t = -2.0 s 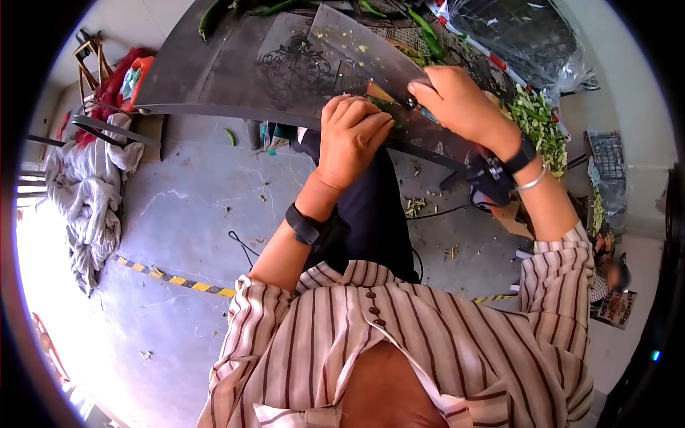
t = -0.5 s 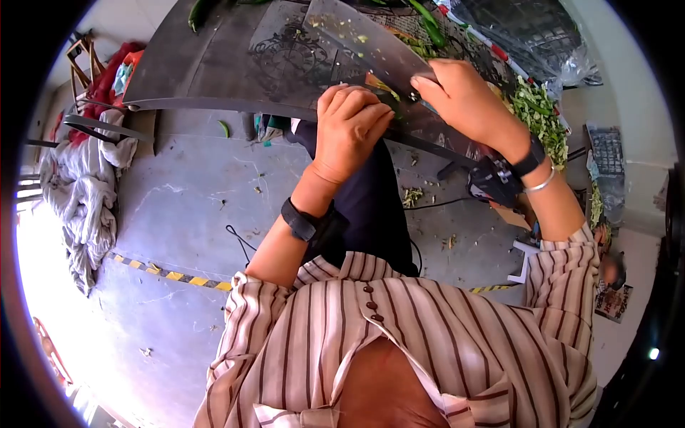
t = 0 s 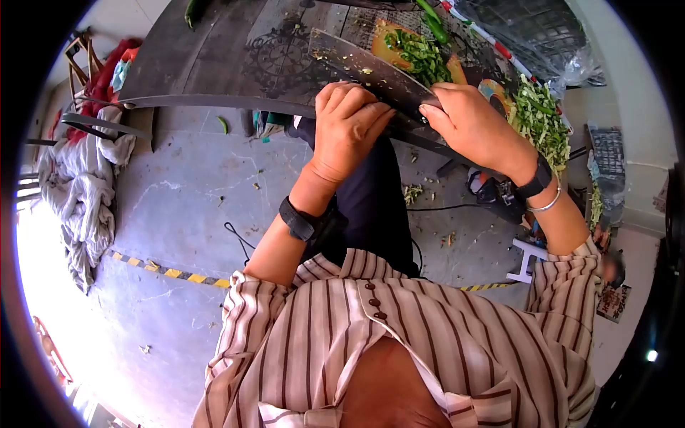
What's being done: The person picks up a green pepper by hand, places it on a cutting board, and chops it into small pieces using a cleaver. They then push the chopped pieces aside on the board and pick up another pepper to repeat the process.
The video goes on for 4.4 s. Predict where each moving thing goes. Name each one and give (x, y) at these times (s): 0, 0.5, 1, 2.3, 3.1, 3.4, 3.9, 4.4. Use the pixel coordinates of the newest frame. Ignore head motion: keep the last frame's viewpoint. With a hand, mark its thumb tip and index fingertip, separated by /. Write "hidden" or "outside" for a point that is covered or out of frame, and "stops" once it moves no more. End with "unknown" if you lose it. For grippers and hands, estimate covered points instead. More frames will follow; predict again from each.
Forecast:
cleaver with wooden handle: (369, 71) (376, 28) (373, 61) (319, 43) (464, 79) (486, 124) (490, 126) (517, 114)
left hand: (387, 114)/(385, 107) (380, 117)/(383, 106) (376, 116)/(376, 105) (375, 114)/(379, 106) (381, 113)/(382, 106) (398, 91)/(398, 86) (363, 120)/(370, 109) (366, 131)/(376, 122)
right hand: (422, 107)/(439, 111) (418, 70)/(437, 79) (425, 109)/(443, 116) (381, 71)/(397, 75) (470, 118)/(468, 130) (491, 151)/(485, 161) (494, 166)/(483, 161) (519, 152)/(510, 151)

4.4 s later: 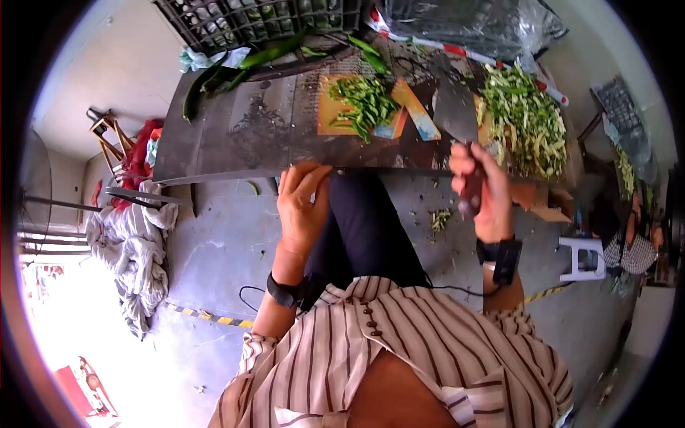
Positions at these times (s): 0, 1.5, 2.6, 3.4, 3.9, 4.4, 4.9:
cleaver with wooden handle: (457, 110) (394, 133) (388, 130) (385, 132) (383, 134) (383, 133) (424, 117)
batch of sliced green pepper: (364, 103) (360, 97) (376, 105) (368, 104) (378, 106) (377, 108) (416, 89)
left hand: (323, 178)/(326, 168) (364, 126)/(354, 110) (367, 82)/(363, 80) (333, 111)/(333, 83) (357, 106)/(354, 100) (302, 114)/(299, 96) (292, 121)/(285, 104)
right hand: (474, 147)/(463, 150) (412, 173)/(405, 182) (402, 171)/(395, 180) (402, 171)/(395, 180) (402, 172)/(395, 180) (407, 172)/(398, 181) (453, 166)/(438, 174)

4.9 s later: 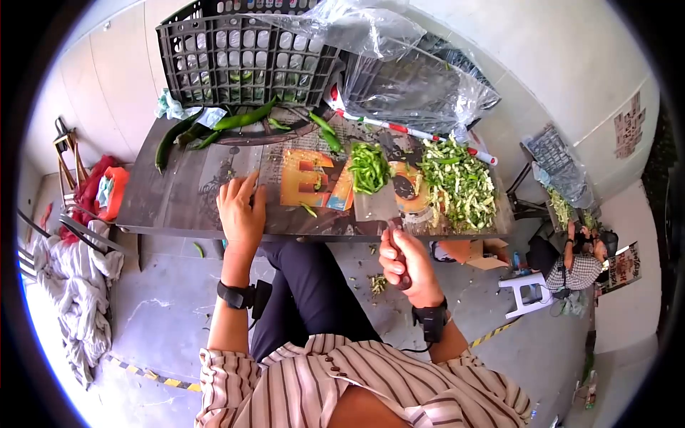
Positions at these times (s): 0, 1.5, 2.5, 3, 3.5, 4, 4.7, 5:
cleaver with wooden handle: (375, 190) (376, 209) (350, 217) (439, 104) (419, 178) (395, 201) (392, 196) (360, 171)
short green pepper piece: (332, 140) (332, 140) (332, 140) (332, 140) (332, 140) (335, 146) (313, 193) (305, 199)
small green pepper sliver: (308, 210) (313, 207) (337, 199) (431, 84) hidden hidden hidden hidden
left hand: (259, 188)/(255, 172) (307, 205)/(300, 200) (326, 199)/(322, 186) (271, 188)/(268, 181) (270, 193)/(267, 182) (323, 152)/(341, 136) (310, 200)/(310, 184) (308, 203)/(303, 190)
right hand: (398, 230)/(385, 238) (402, 251)/(393, 258) (382, 258)/(372, 267) (475, 153)/(465, 165) (436, 221)/(428, 227) (410, 243)/(401, 250) (409, 241)/(402, 245) (393, 229)/(394, 193)

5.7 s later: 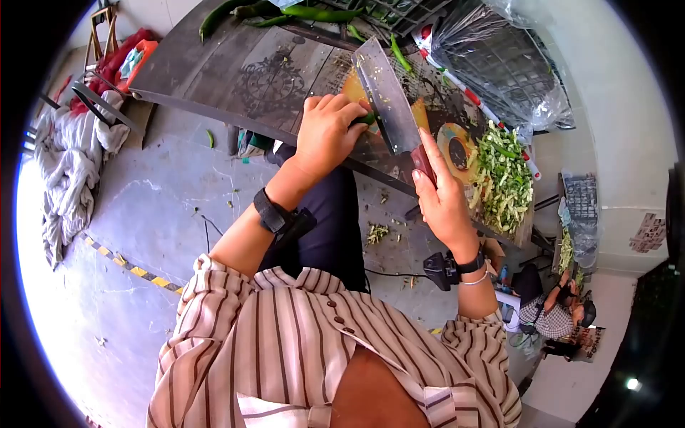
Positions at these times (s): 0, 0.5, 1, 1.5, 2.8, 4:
cleaver with wooden handle: (386, 96) (385, 96) (383, 96) (387, 100) (381, 105) (436, 140)
short green pepper piece: (365, 119) (365, 119) (365, 120) (368, 121) (368, 123) (375, 138)
left hand: (363, 126)/(363, 114) (363, 126)/(363, 115) (363, 126)/(364, 117) (363, 127)/(363, 117) (362, 129)/(363, 119) (364, 138)/(382, 125)
right hand: (416, 172)/(426, 127) (421, 167)/(425, 124) (423, 170)/(422, 126) (422, 169)/(422, 126) (419, 170)/(419, 131) (442, 206)/(452, 177)

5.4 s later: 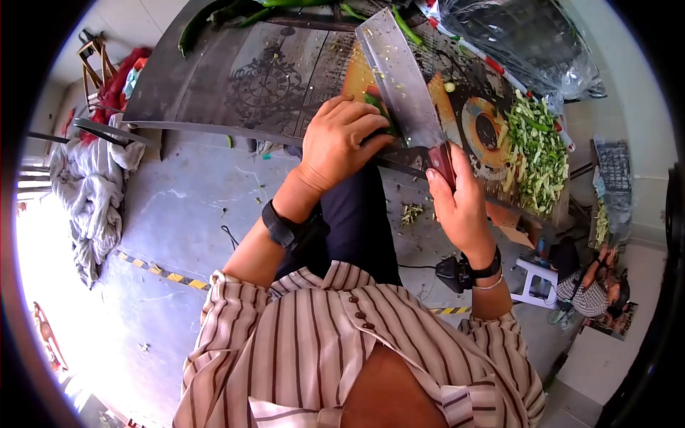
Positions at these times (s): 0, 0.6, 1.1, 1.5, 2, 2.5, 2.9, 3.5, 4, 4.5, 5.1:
cleaver with wooden handle: (399, 81) (387, 78) (358, 53) (411, 47) (441, 71) (441, 68) (441, 67) (446, 87) (434, 80) (422, 79) (424, 79)
short green pepper piece: (379, 111) (379, 117) (384, 118) (395, 115) (398, 119) (399, 119) (401, 122) (398, 119) (389, 124) (385, 126) (393, 125)
left hand: (385, 137)/(383, 124) (387, 138)/(383, 123) (384, 136)/(382, 123) (383, 135)/(383, 125) (382, 113)/(394, 101) (387, 123)/(384, 115) (389, 126)/(386, 122) (390, 133)/(383, 127) (384, 137)/(386, 122) (383, 137)/(381, 128) (385, 136)/(383, 133)
right hand: (431, 175)/(440, 143) (427, 164)/(433, 140) (400, 113)/(412, 105) (438, 117)/(439, 115) (452, 151)/(453, 148) (443, 153)/(442, 145) (437, 150)/(435, 144) (439, 165)/(435, 161) (426, 162)/(428, 146) (417, 163)/(423, 146) (423, 162)/(437, 142)

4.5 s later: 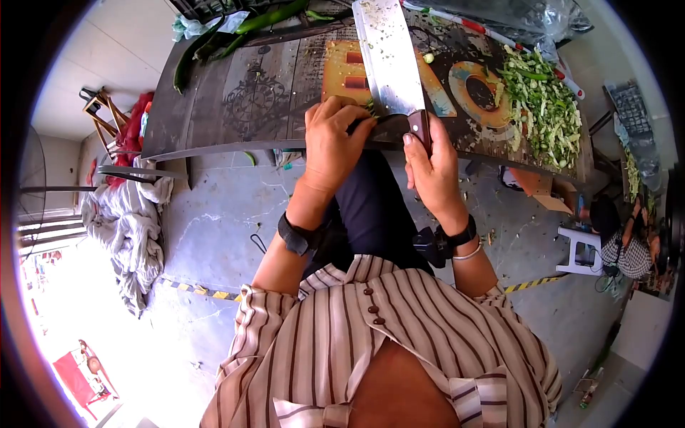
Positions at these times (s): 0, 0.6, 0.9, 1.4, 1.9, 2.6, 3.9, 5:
cleaver with wooden handle: (389, 57) (391, 56) (398, 53) (418, 52) (457, 81) (450, 86) stops
short green pepper piece: (368, 110) (374, 108) (376, 107) (379, 105) (384, 103) (384, 103) (381, 102) (377, 105)
left hand: (369, 121)/(364, 114) (370, 120)/(367, 117) (371, 119)/(368, 117) (371, 120)/(367, 119) (372, 122)/(367, 119) (375, 122)/(371, 120) (372, 109)/(370, 93) (375, 125)/(357, 94)
right hand: (406, 138)/(410, 121) (413, 136)/(424, 113) (417, 134)/(426, 113) (421, 133)/(422, 124) (458, 147)/(456, 149) (456, 149)/(448, 140) (459, 149)/(449, 158) (460, 147)/(447, 154)

